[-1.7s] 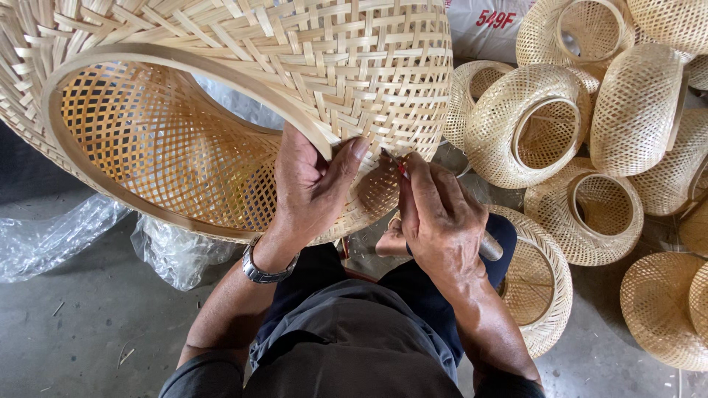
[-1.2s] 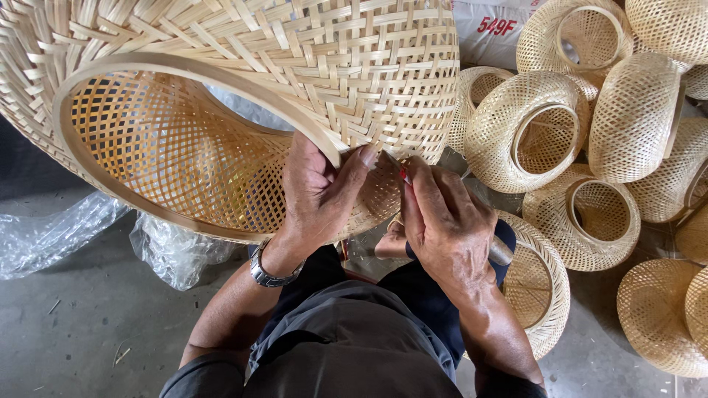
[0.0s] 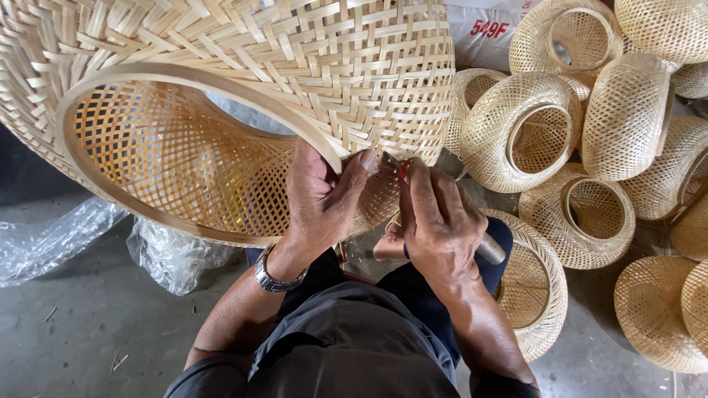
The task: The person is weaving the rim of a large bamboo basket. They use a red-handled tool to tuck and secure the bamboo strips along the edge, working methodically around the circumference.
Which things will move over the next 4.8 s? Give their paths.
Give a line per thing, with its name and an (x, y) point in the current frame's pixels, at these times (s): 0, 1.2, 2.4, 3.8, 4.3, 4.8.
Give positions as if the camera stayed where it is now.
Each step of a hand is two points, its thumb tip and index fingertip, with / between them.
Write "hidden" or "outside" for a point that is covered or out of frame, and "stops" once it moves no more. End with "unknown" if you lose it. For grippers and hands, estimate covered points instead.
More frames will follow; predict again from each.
large woven bamboo basket: (230, 95) (225, 95) (230, 94) (218, 84) (222, 90) (223, 94)
red-handled knife tool: (416, 187) (429, 185) (425, 178) (440, 165) (438, 180) (421, 194)
left hand: (367, 156)/(349, 129) (358, 145)/(336, 117) (365, 153)/(344, 121) (346, 124)/(324, 76) (341, 133)/(319, 94) (344, 149)/(325, 116)
right hand: (413, 179)/(417, 162) (411, 171)/(421, 157) (413, 171)/(425, 151) (417, 153)/(435, 116) (440, 162)/(439, 144) (415, 183)/(423, 153)

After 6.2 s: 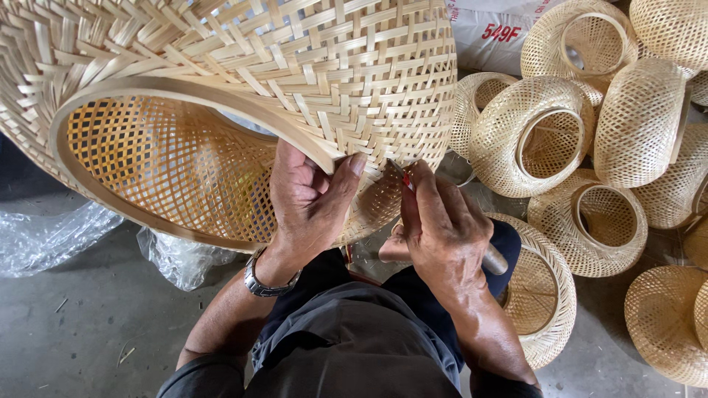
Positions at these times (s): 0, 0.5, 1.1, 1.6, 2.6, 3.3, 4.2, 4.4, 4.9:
large woven bamboo basket: (228, 99) (227, 95) (220, 72) (230, 83) (236, 87) (229, 85) (237, 74) (228, 73) (219, 97)
red-handled knife tool: (419, 193) (462, 175) (439, 183) (416, 195) (422, 196) (416, 195) (453, 185) (432, 187) (405, 180)
left hand: (359, 162)/(333, 123) (301, 115)/(295, 103) (335, 112)/(318, 81) (342, 139)/(328, 104) (367, 155)/(329, 106) (360, 149)/(320, 99) (360, 146)/(312, 80) (347, 136)/(303, 87) (358, 144)/(312, 108)
right hand: (407, 186)/(421, 165) (444, 160)/(455, 132) (447, 164)/(447, 138) (410, 192)/(416, 168) (413, 191)/(424, 164) (408, 192)/(414, 172) (460, 164)/(463, 131) (425, 179)/(426, 159) (388, 176)/(425, 126)

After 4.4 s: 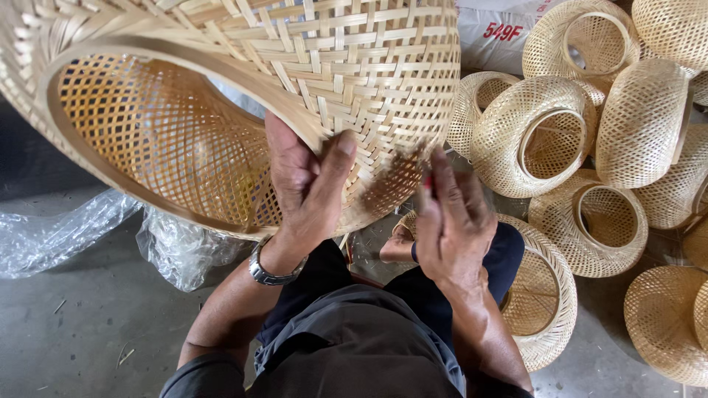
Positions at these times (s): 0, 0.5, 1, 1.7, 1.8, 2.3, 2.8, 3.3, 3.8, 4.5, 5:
large woven bamboo basket: (227, 77) (218, 102) (218, 103) (206, 109) (205, 111) (200, 113) (179, 101) (191, 72) (193, 62) (199, 73) (209, 78)
red-handled knife tool: (434, 192) (406, 186) (399, 187) (390, 190) (389, 185) (383, 181) (472, 187) (443, 165) (407, 183) (442, 202) (423, 200)
left hand: (348, 141)/(303, 91) (359, 148)/(313, 112) (364, 149)/(321, 118) (357, 146)/(326, 133) (360, 146)/(333, 132) (360, 139)/(340, 124) (315, 122)/(292, 113) (261, 84)/(252, 56) (299, 81)/(285, 25) (331, 129)/(284, 69) (342, 135)/(325, 101)
right hand: (426, 184)/(427, 164) (389, 181)/(427, 131) (387, 179)/(402, 136) (390, 184)/(411, 133) (390, 179)/(408, 129) (379, 172)/(389, 133) (497, 133)/(503, 109) (426, 143)/(423, 129) (375, 176)/(385, 140) (459, 169)/(437, 162) (420, 197)/(414, 167)

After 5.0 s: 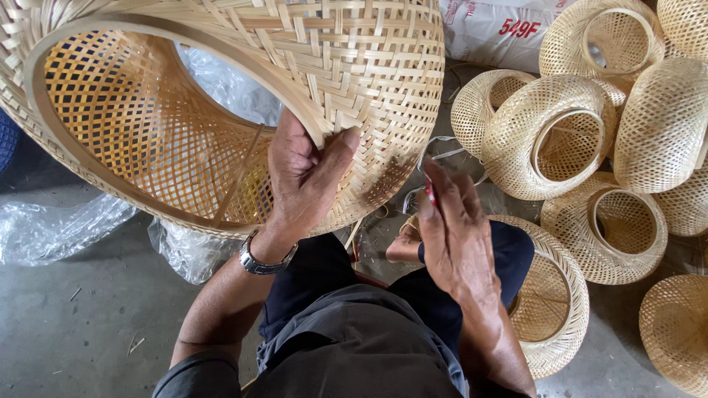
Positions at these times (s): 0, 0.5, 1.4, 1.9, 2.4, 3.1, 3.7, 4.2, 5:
large woven bamboo basket: (219, 72) (225, 76) (223, 76) (224, 78) (224, 79) (223, 82) (226, 77) (225, 81) (232, 84)
red-handled knife tool: (435, 201) (411, 190) (412, 186) (417, 187) (418, 182) (419, 185) (422, 189) (424, 187) (406, 181)
left hand: (353, 132)/(337, 97) (360, 143)/(345, 114) (359, 144)/(348, 113) (369, 145)/(357, 122) (368, 144)/(356, 120) (366, 149)/(356, 127) (366, 131)/(349, 110) (373, 132)/(361, 117) (382, 132)/(366, 116)
right hand: (432, 198)/(427, 167) (403, 190)/(409, 164) (404, 184)/(414, 159) (406, 179)/(414, 157) (408, 180)/(415, 158) (406, 179)/(417, 157) (410, 182)/(418, 160) (417, 190)/(428, 154) (399, 179)/(416, 140)

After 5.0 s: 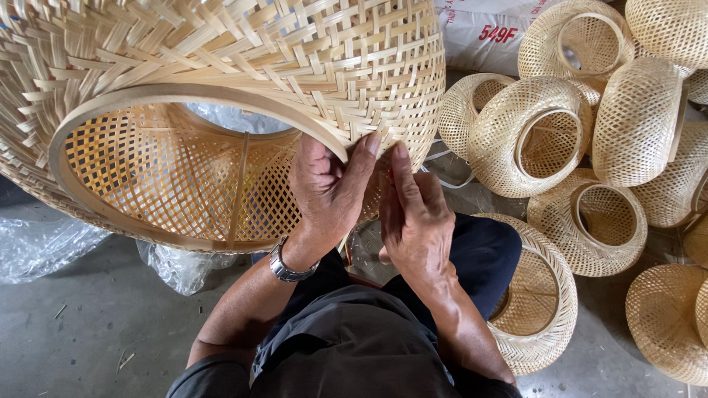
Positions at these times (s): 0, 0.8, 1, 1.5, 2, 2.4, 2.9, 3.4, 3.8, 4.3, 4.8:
red-handled knife tool: (396, 188) (408, 203) (407, 203) (411, 199) (415, 204) (413, 202) (413, 198) (411, 198) (416, 204) (414, 198) (410, 191)
left hand: (371, 142)/(354, 127) (360, 160)/(327, 124) (362, 160)/(329, 128) (363, 160)/(326, 123) (351, 160)/(329, 134) (354, 157)/(331, 136) (356, 160)/(335, 130) (355, 160)/(334, 129) (354, 162)/(328, 128) (358, 162)/(334, 133) (359, 159)/(331, 127)
right hand: (389, 186)/(403, 149) (398, 198)/(402, 185) (399, 199)/(403, 185) (399, 198)/(409, 179) (404, 202)/(407, 192) (400, 196)/(408, 181) (399, 193)/(409, 180) (398, 189)/(408, 173) (401, 191)/(406, 183) (402, 193)/(413, 178) (400, 187)/(411, 170)

